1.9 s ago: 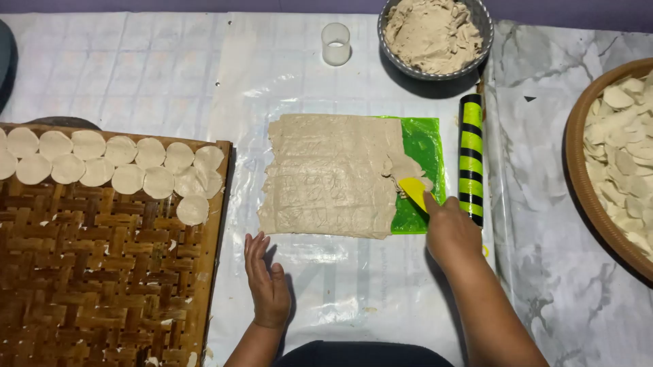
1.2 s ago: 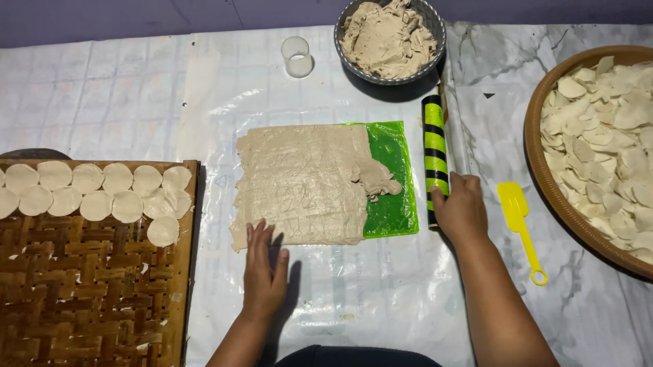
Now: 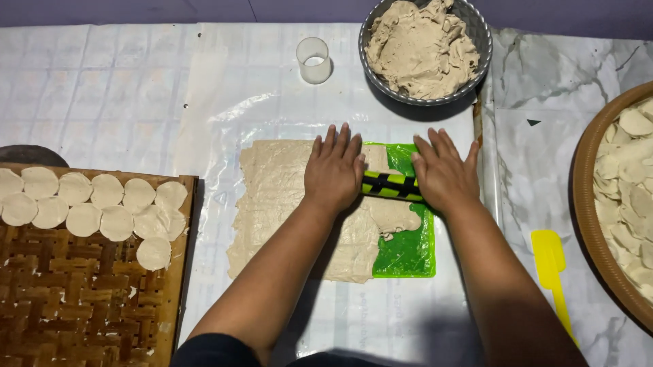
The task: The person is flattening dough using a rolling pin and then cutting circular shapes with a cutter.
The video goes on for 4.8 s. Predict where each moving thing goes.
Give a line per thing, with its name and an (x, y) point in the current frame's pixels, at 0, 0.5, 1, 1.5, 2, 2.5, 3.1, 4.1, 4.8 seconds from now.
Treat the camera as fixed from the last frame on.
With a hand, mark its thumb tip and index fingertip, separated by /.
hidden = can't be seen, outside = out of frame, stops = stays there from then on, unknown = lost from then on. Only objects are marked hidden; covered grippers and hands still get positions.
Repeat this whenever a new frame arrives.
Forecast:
green and black striped rolling pin: (392, 186) (387, 164) (383, 175) (392, 209) (392, 238) (390, 265) (385, 280) (391, 144) (383, 148)
left hand: (361, 157)/(356, 135) (360, 108)/(347, 84) (339, 101)/(318, 69) (355, 166)/(349, 133) (349, 204)/(339, 169) (350, 233)/(347, 199) (330, 275)/(336, 249) (344, 108)/(333, 80) (329, 147)/(331, 126)
right hand: (415, 157)/(420, 137) (422, 148)/(426, 149) (415, 202)/(419, 169) (423, 179)/(428, 155) (425, 212)/(434, 185) (420, 250)/(424, 221) (427, 295)/(431, 268) (426, 114)/(432, 108) (416, 177)/(421, 149)

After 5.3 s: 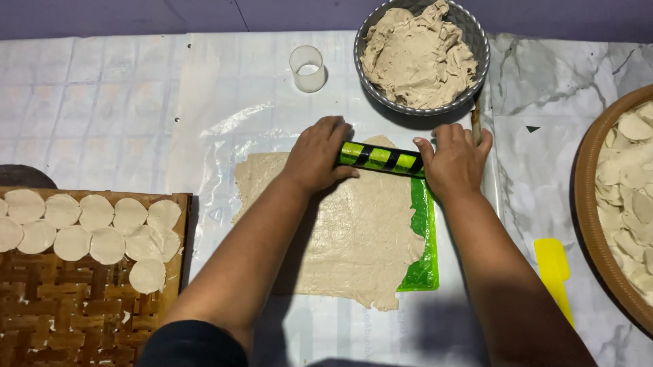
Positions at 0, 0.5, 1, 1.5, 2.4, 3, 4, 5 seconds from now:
green and black striped rolling pin: (386, 160) (394, 218) (390, 239) (382, 293) (327, 231) (325, 292) (316, 178) (325, 115)
left hand: (356, 176)/(350, 127) (351, 231)/(350, 196) (359, 198)/(344, 164) (340, 297)/(336, 262) (293, 178)/(276, 152) (286, 302)/(277, 267) (279, 163)/(263, 140) (207, 107)/(200, 81)
right hand: (416, 140)/(435, 136) (426, 243)/(438, 212) (416, 208)/(418, 180) (407, 306)/(409, 271) (360, 192)/(366, 165) (356, 304)/(359, 267) (339, 167)/(358, 141) (361, 149)/(361, 120)

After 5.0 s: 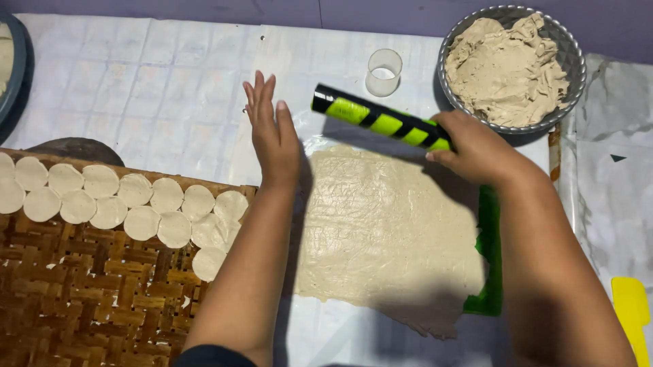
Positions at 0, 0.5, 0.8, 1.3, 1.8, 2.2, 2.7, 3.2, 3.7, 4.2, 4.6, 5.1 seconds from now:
green and black striped rolling pin: (392, 122) (412, 218) (426, 204) (419, 244) (400, 259) (392, 254) (408, 257) (402, 253) (387, 250) (402, 246) (371, 212) (363, 212)
yellow plastic spatula: (634, 324) (634, 324) (634, 324) (630, 325) (422, 186) (350, 151) (519, 173) (463, 156) (353, 148) (549, 250) (503, 278) (355, 299)
beige dough scrap: hidden hidden hidden hidden hidden hidden (448, 159) (427, 155) (323, 140) (523, 210) (469, 236) (465, 240)
left hand: (283, 104)/(277, 77) (387, 214)/(380, 179) (402, 177)/(387, 148) (381, 243)/(383, 224) (377, 275)/(366, 239) (375, 272)/(365, 235) (377, 275)/(366, 239) (374, 272)/(363, 236) (369, 270)/(359, 233) (368, 267)/(360, 235) (350, 240)/(335, 211) (307, 240)/(301, 203)
right hand: (426, 161)/(428, 130) (424, 238)/(448, 195) (513, 222)/(537, 194) (626, 345)/(651, 346) (425, 198)/(429, 190) (356, 155)/(361, 155) (526, 180)/(528, 178) (463, 154)/(472, 159) (353, 143)/(360, 144) (550, 262)/(551, 250) (530, 309)/(521, 279) (369, 305)/(363, 300)

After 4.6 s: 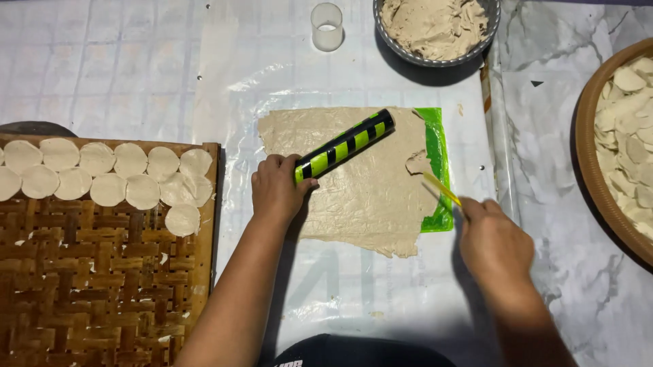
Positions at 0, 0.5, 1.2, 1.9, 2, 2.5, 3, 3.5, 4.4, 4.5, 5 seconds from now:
green and black striped rolling pin: (331, 154) (322, 152) (318, 159) (318, 159) (318, 159) (326, 155) (331, 158) (345, 168) (350, 172) (351, 170) (377, 179)
yellow plastic spatula: (449, 194) (322, 234) (478, 260) (320, 255) (341, 249) (447, 187) (496, 231) (423, 201) (431, 196) (425, 199) (526, 205)
beige dough scrap: hidden hidden (389, 249) (293, 258) (316, 246) (452, 172) (448, 181) (448, 181) (414, 176) hidden hidden
left hand: (315, 185)/(299, 160) (275, 187)/(265, 153) (313, 254)/(314, 245) (281, 254)/(280, 239) (274, 239)/(273, 222) (318, 175)/(301, 146) (315, 182)/(305, 157) (327, 193)/(315, 167) (332, 195)/(321, 168) (332, 194)/(321, 168) (352, 193)/(346, 164)
right hand: (473, 214)/(464, 192) (337, 236)/(332, 233) (486, 258)/(489, 254) (322, 250)/(329, 250) (344, 247)/(346, 247) (449, 203)/(447, 178) (495, 245)/(496, 229) (430, 232)/(427, 200) (434, 223)/(435, 198) (433, 231)/(431, 201) (521, 226)/(526, 201)

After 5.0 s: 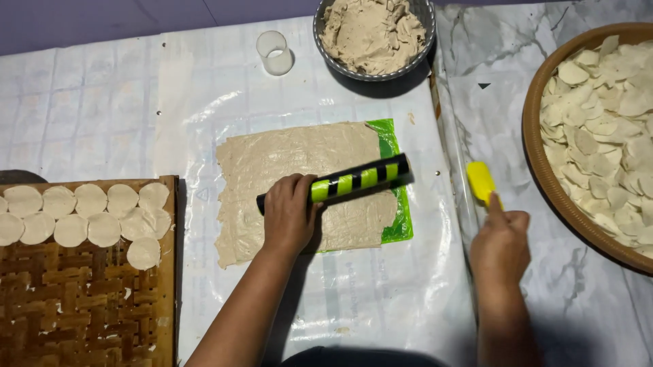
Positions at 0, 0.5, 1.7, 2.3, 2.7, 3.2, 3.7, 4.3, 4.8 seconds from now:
green and black striped rolling pin: (335, 186) (360, 189) (365, 153) (370, 110) (373, 171) (373, 189) (374, 235) (365, 154) (362, 123)
yellow plastic spatula: (488, 198) (525, 226) stops
left hand: (318, 202)/(309, 174) (348, 198)/(348, 169) (343, 160)/(333, 133) (352, 134)/(336, 108) (358, 185)/(342, 154) (350, 163)/(331, 129) (327, 243)/(332, 213) (327, 166)/(323, 143) (324, 96)/(309, 81)
right hand: (488, 219)/(491, 194) (398, 193)/(409, 169) (380, 167)/(401, 136) (386, 126)/(400, 103) (391, 189)/(403, 161) (391, 166)/(400, 138) (409, 260)/(409, 230) (395, 167)/(402, 138) (390, 96)/(398, 77)

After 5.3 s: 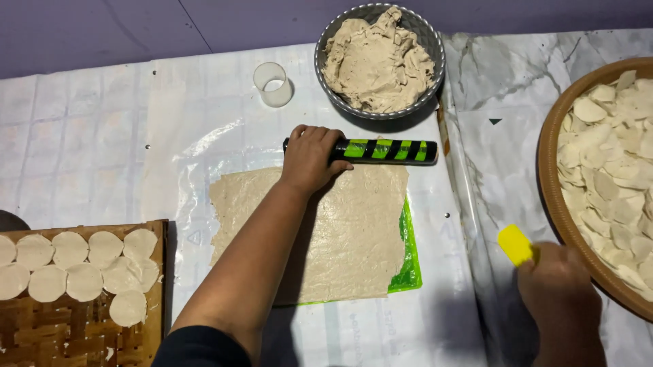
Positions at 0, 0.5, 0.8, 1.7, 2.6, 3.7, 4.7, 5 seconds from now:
green and black striped rolling pin: (361, 150) (348, 160) (334, 225) (335, 224) (335, 224) (314, 205) (358, 236) (363, 248)
yellow plastic spatula: (524, 257) (532, 254) (461, 138) (397, 82) (394, 101) (417, 259) (540, 303) (543, 334)
left hand: (352, 172)/(339, 139) (332, 188)/(321, 155) (323, 247)/(314, 215) (363, 115)/(316, 83) (363, 118)/(315, 86) (311, 232)/(296, 203) (348, 262)/(339, 229) (358, 272)/(352, 240)
right hand: (530, 257)/(530, 250) (540, 270)/(548, 266) (475, 155)/(474, 144) (405, 86)/(406, 81) (397, 101)/(395, 108) (425, 306)/(422, 264) (510, 307)/(515, 283) (408, 249)/(412, 223)

